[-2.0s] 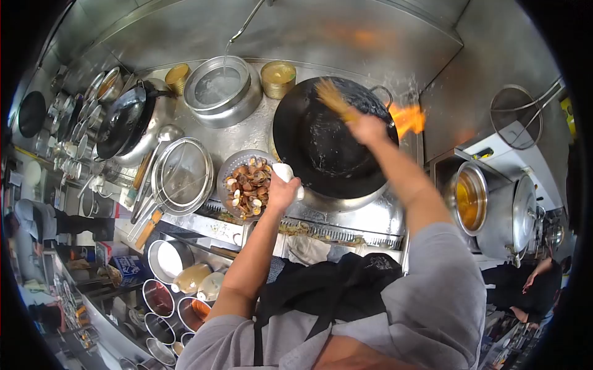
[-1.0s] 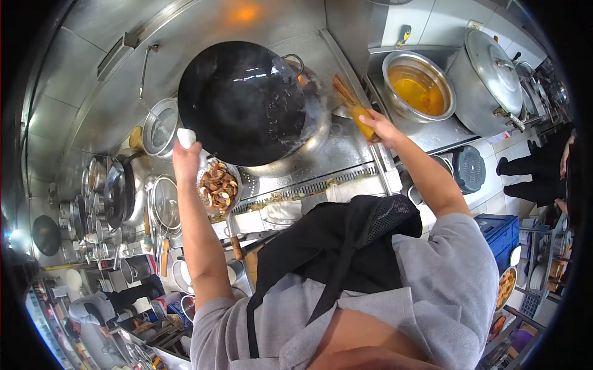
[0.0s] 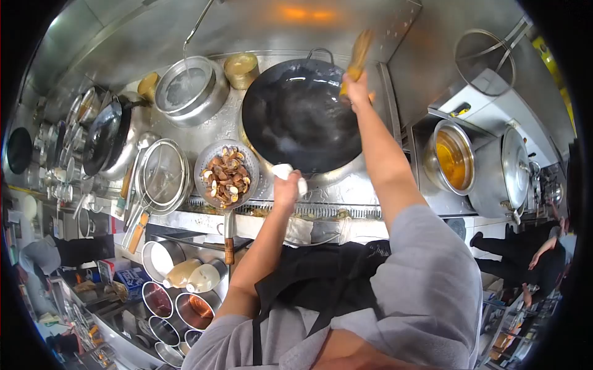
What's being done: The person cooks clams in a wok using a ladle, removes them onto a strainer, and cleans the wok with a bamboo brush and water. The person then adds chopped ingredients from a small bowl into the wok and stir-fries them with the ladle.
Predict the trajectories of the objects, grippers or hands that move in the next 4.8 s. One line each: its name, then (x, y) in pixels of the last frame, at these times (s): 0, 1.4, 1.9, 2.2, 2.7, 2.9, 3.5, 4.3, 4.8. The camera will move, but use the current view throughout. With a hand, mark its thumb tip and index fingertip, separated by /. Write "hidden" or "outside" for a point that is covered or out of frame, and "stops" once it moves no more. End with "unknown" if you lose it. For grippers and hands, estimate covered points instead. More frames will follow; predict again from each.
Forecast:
bamboo wok brush: (357, 63) (371, 62) (360, 89) (377, 88) (405, 86) (386, 184) (371, 210) stops
small folded white cloth: (288, 176) (290, 185) (288, 203) (309, 185) (296, 188) (245, 212) (259, 220) (256, 226) (255, 229)
long-handled steel ladle: (394, 186) (394, 186) (394, 186) (394, 186) (394, 186) (394, 186) (390, 194) (460, 200) (450, 189)
left hand: (298, 171)/(295, 172) (286, 174)/(296, 177) (275, 191)/(293, 191) (307, 173)/(315, 179) (290, 175)/(298, 180) (256, 222)/(247, 204) (262, 232)/(251, 212) (311, 206)/(314, 180) (276, 234)/(269, 209)
right hand: (345, 73)/(358, 66) (365, 72)/(373, 74) (361, 97)/(365, 89) (324, 116)/(331, 113) (404, 100)/(411, 91) (393, 198)/(394, 187) (384, 254)/(394, 244) (446, 236)/(462, 219) (444, 250)/(454, 223)

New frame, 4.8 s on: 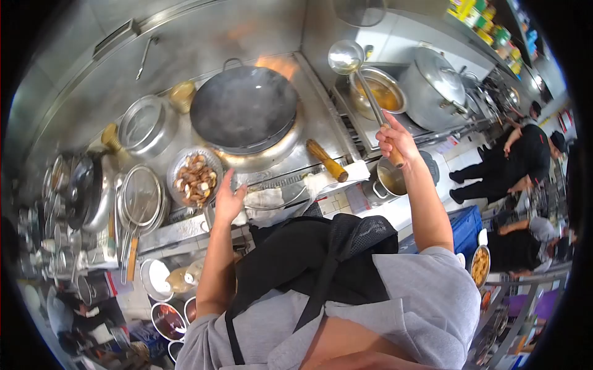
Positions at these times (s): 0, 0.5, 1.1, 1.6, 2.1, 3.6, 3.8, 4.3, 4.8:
long-handled steel ladle: (367, 95) (279, 124) (271, 115) (273, 121) (284, 140) (320, 109) (319, 110) (295, 127) (291, 116)
small steel ingredient bowl: hidden hidden hidden outside outside (244, 146) (245, 110) (228, 96) (191, 107)
left hand: (244, 186)/(231, 169) (244, 210)/(234, 192) (260, 248)/(253, 235) (325, 355)/(310, 354) outside (250, 165)/(226, 152) (241, 126)/(228, 103) (223, 110)/(219, 89) (190, 118)/(173, 118)
right hand: (382, 129)/(382, 112) (297, 144)/(295, 128) (301, 144)/(287, 123) (312, 147)/(293, 130) (313, 172)/(295, 157) (367, 150)/(355, 128) (367, 158)/(358, 135) (338, 170)/(332, 145) (335, 147)/(320, 124)

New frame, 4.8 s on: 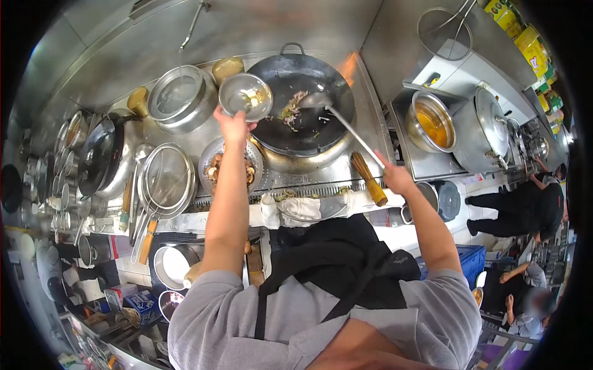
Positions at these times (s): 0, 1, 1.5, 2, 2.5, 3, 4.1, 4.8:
long-handled steel ladle: (348, 129) (362, 109) (346, 123) (338, 125) (317, 120) (338, 97) (343, 122) (351, 112)
small steel ingredient bowl: (246, 97) (275, 132) (262, 96) (227, 121) (231, 153) (274, 173) outside outside
left hand: (244, 112)/(221, 105) (259, 150)/(255, 154) (261, 114)/(259, 109) (225, 141)/(222, 136) (232, 175)/(229, 169) (257, 193)/(251, 186) outside outside
right hand: (388, 177)/(379, 150) (380, 155)/(375, 128) (394, 171)/(383, 146) (385, 178)/(373, 154) (357, 173)/(348, 145) (362, 139)/(355, 113) (362, 153)/(355, 130) (358, 163)/(347, 148)

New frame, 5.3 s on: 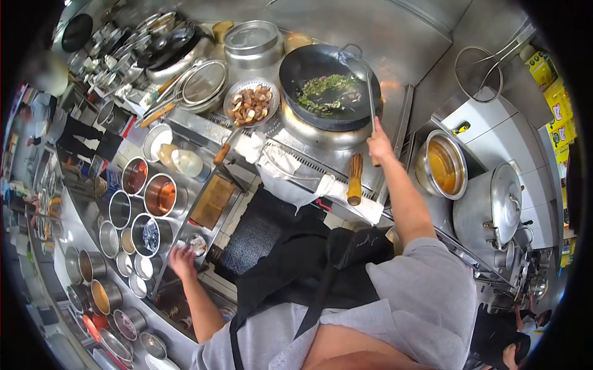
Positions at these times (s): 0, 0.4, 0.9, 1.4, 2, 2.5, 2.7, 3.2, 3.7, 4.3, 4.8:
long-handled steel ladle: (371, 97) (343, 98) (334, 97) (326, 118) (329, 103) (350, 105) (333, 107) (360, 97) (312, 104) (340, 100) (374, 112)
large pale gray towel: (287, 191) (282, 193) (275, 195) (269, 198) (265, 193) (269, 196) (274, 194) hidden hidden hidden hidden
left hand: (180, 249)/(177, 245) (250, 203)/(248, 198) (268, 180)/(260, 170) (235, 215)/(227, 218) (229, 212)/(228, 211) (228, 216)/(232, 213) (223, 220)/(229, 214) (228, 205)/(237, 200) (231, 206)/(238, 203) (226, 209)/(233, 204) (232, 207)/(238, 200)
right hand: (369, 142)/(374, 119) (361, 145)/(360, 120) (342, 136)/(348, 118) (344, 178)/(345, 147) (343, 159)/(346, 131) (348, 148)/(358, 128) (346, 166)/(351, 136) (357, 138)/(369, 116) (321, 158)/(328, 132) (358, 152)/(358, 126) (391, 169)/(392, 143)

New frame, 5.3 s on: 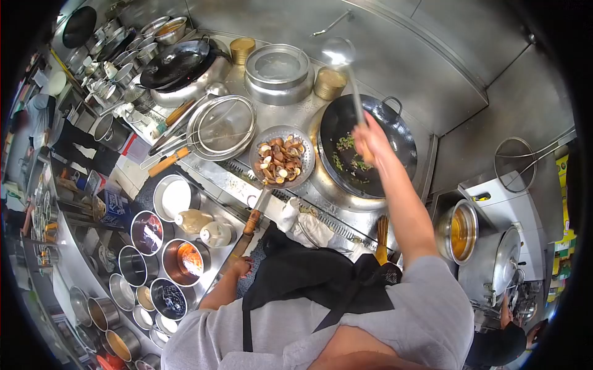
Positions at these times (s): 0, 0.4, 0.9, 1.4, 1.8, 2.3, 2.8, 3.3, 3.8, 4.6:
long-handled steel ladle: (355, 94) (299, 88) (300, 94) (299, 90) (298, 88) (317, 89) (409, 152) (402, 190) (404, 189) (321, 83)
left hand: (249, 267)/(255, 261) (244, 281)/(247, 275) (242, 277)/(245, 269) (234, 280)/(237, 273) (235, 275)/(238, 266) (236, 275)/(236, 264) (281, 257)/(286, 259) (361, 196)/(361, 193) (321, 201)/(331, 188) (252, 234)/(256, 220)
right hand: (355, 130)/(358, 114) (305, 95)/(306, 99) (304, 102)/(304, 105) (301, 95)/(302, 99) (301, 94)/(301, 97) (326, 94)/(323, 98) (418, 170)/(413, 162) (406, 242)/(414, 215) (402, 253)/(411, 230) (329, 90)/(330, 94)

